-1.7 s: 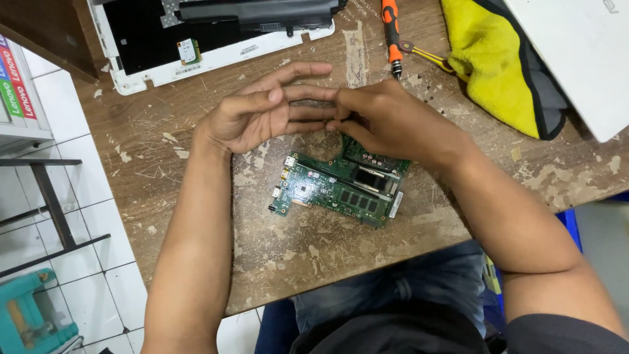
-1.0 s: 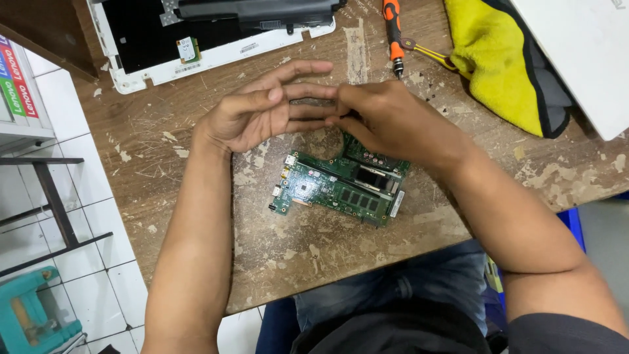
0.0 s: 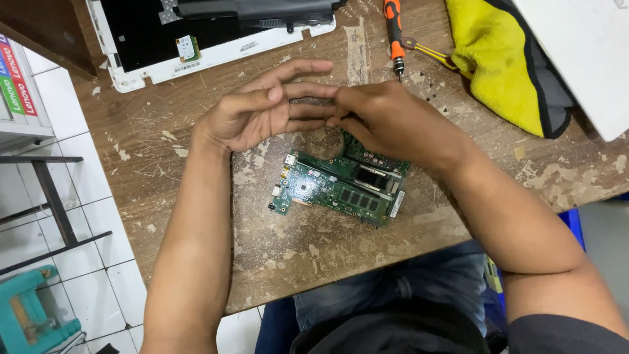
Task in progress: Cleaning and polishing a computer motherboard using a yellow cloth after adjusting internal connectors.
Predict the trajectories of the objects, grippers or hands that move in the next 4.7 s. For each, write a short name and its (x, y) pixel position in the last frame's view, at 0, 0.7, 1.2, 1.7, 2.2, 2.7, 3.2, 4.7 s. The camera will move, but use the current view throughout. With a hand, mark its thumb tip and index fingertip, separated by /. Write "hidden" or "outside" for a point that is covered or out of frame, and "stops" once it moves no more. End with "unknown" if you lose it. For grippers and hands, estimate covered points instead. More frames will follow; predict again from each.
right hand: (334, 123)/(342, 118) (340, 123)/(346, 121) (338, 120)/(349, 112) (336, 120)/(350, 110) (338, 129)/(352, 123) (335, 138)/(339, 131) (335, 112)/(339, 108) (357, 135)/(352, 135)

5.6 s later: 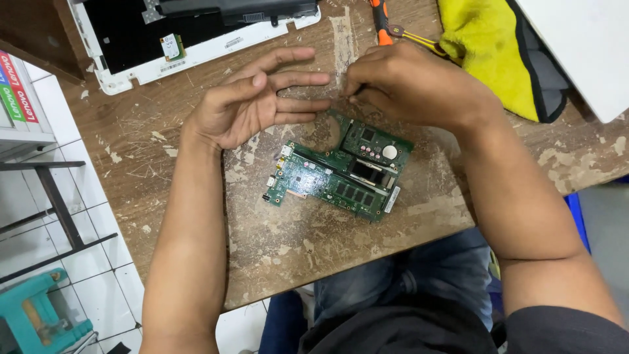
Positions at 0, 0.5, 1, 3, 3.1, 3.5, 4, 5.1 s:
green laptop motherboard: (338, 173) (338, 173) (338, 173) (341, 167) (341, 167) (324, 170) (309, 187) (307, 187)
yellow and grey cloth: (503, 55) (503, 55) (503, 55) (558, 8) (572, 6) outside (460, 80) (457, 117)
small black plastic tool: (356, 90) (362, 81) (401, 77) (434, 14) stops
left hand: (269, 84)/(312, 56) (279, 93)/(319, 58) (282, 103)/(316, 57) (297, 193)/(292, 129) (293, 186)/(290, 125) (284, 140)/(275, 118) (324, 132)/(288, 155) (322, 133)/(277, 144)
right hand: (354, 102)/(348, 105) (359, 94)/(351, 74) (409, 84)/(405, 73) outside unknown

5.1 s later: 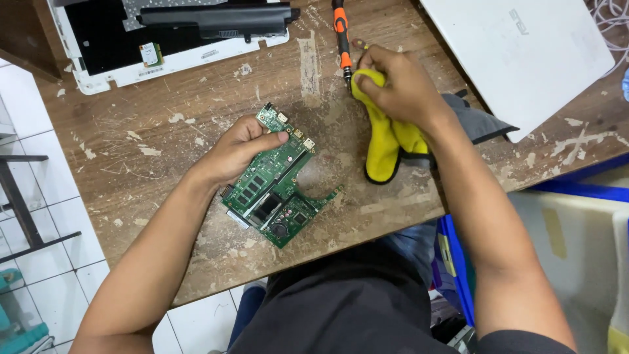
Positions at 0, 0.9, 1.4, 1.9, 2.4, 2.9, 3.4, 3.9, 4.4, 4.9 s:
green laptop motherboard: (272, 189) (276, 186) (277, 186) (280, 183) (282, 182) (291, 171) (291, 168) (290, 170) (296, 168) (297, 168)
yellow and grey cloth: (405, 133) (414, 170) (427, 123) (480, 140) (477, 145) (476, 150) (429, 153) (437, 175) (499, 167) (491, 163)
left hand: (285, 142)/(245, 150) (285, 139)/(252, 157) (287, 142)/(250, 153) (287, 137)/(250, 152) (289, 134)/(256, 147) (304, 125)/(264, 133) (300, 122)/(285, 136) (299, 125)/(290, 131) (309, 125)/(271, 131) (309, 126)/(272, 132)
right hand: (360, 78)/(363, 79) (341, 140)/(346, 132) (392, 67)/(396, 62) (514, 85)/(511, 84) (526, 95)/(509, 92) (495, 96)/(484, 101) (384, 96)/(383, 104) (390, 130)/(393, 135) (568, 118)/(551, 112) (535, 112)/(525, 109)

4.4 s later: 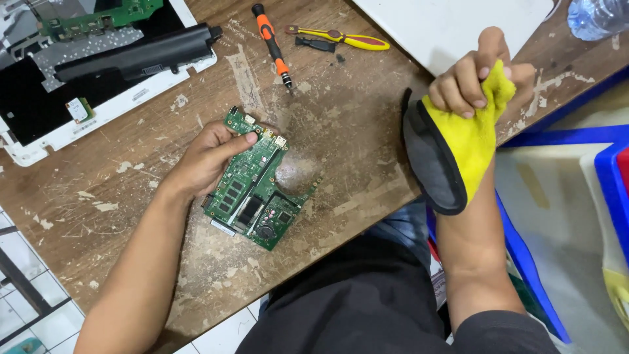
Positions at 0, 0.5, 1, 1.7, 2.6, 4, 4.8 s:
green laptop motherboard: (255, 188) (256, 188) (234, 196) (235, 193) (230, 196) (234, 193) (233, 190)
yellow and grey cloth: (452, 143) (440, 142) (335, 142) (339, 139) (325, 155) (334, 153) (330, 152)
left hand: (257, 142)/(219, 157) (257, 143)/(220, 159) (249, 154)/(234, 166) (252, 147)/(243, 153) (249, 150)/(232, 149) (250, 149)/(223, 144) (250, 157)/(247, 140)
right hand: (506, 78)/(489, 76) (470, 81)/(459, 80) (270, 127)/(268, 128) (274, 142)/(271, 137) (258, 144)/(262, 140) (270, 145)/(267, 138) (267, 146)/(267, 138)

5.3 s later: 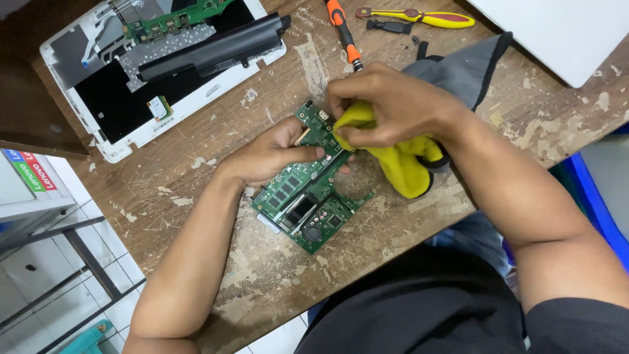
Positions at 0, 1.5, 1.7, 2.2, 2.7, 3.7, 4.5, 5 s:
green laptop motherboard: (306, 188) (306, 193) (302, 200) (301, 200) (301, 200) (304, 197) (309, 192) (311, 192)
yellow and grey cloth: (415, 143) (415, 127) (400, 135) (398, 139) (401, 140) (400, 138) (404, 141) (401, 147)
left hand: (323, 155)/(295, 145) (322, 159)/(323, 128) (323, 169)/(329, 138) (324, 170)/(333, 142) (326, 170)/(344, 151) (326, 167)/(346, 148) (324, 162)/(343, 144) (321, 163)/(333, 154)
right hand: (347, 130)/(349, 125) (340, 98)/(345, 89) (328, 120)/(335, 109) (322, 129)/(329, 121) (321, 133)/(329, 124) (317, 128)/(328, 117) (329, 128)/(325, 123) (321, 137)/(313, 132)

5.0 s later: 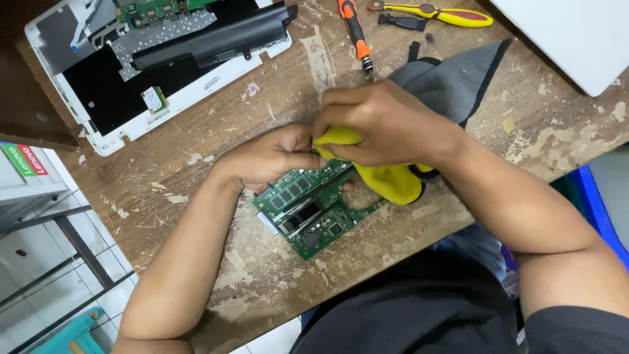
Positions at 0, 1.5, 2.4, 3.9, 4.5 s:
green laptop motherboard: (313, 194) (318, 190) (327, 172) (328, 170) (329, 164)
yellow and grey cloth: (411, 152) (421, 151) (432, 143) (447, 126) (454, 130)
left hand: (325, 164)/(337, 155) (324, 176)/(330, 124) (330, 146)/(326, 112) (325, 141)/(323, 105) (325, 135)/(309, 118)
right hand: (326, 138)/(318, 132) (340, 131)/(335, 124) (361, 147)/(360, 140) (373, 112)/(376, 102) (404, 115)/(402, 110)

